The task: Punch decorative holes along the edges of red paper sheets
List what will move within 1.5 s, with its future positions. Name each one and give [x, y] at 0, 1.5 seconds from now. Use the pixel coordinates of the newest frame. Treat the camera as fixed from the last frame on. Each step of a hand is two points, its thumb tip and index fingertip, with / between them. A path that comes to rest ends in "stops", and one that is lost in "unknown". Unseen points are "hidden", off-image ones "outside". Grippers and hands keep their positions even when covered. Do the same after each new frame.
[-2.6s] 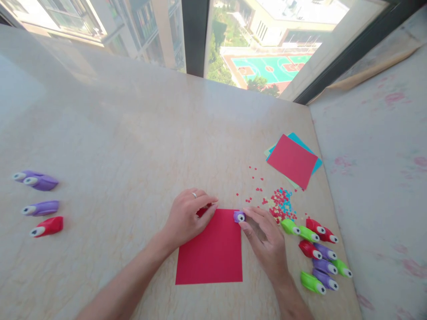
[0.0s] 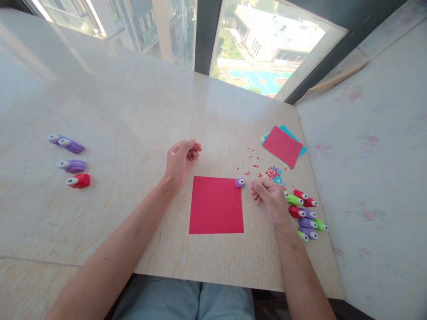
left hand: [195, 140]/[198, 148] [203, 152]/[205, 153]
right hand: [252, 181]/[252, 191] [241, 179]/[252, 193]

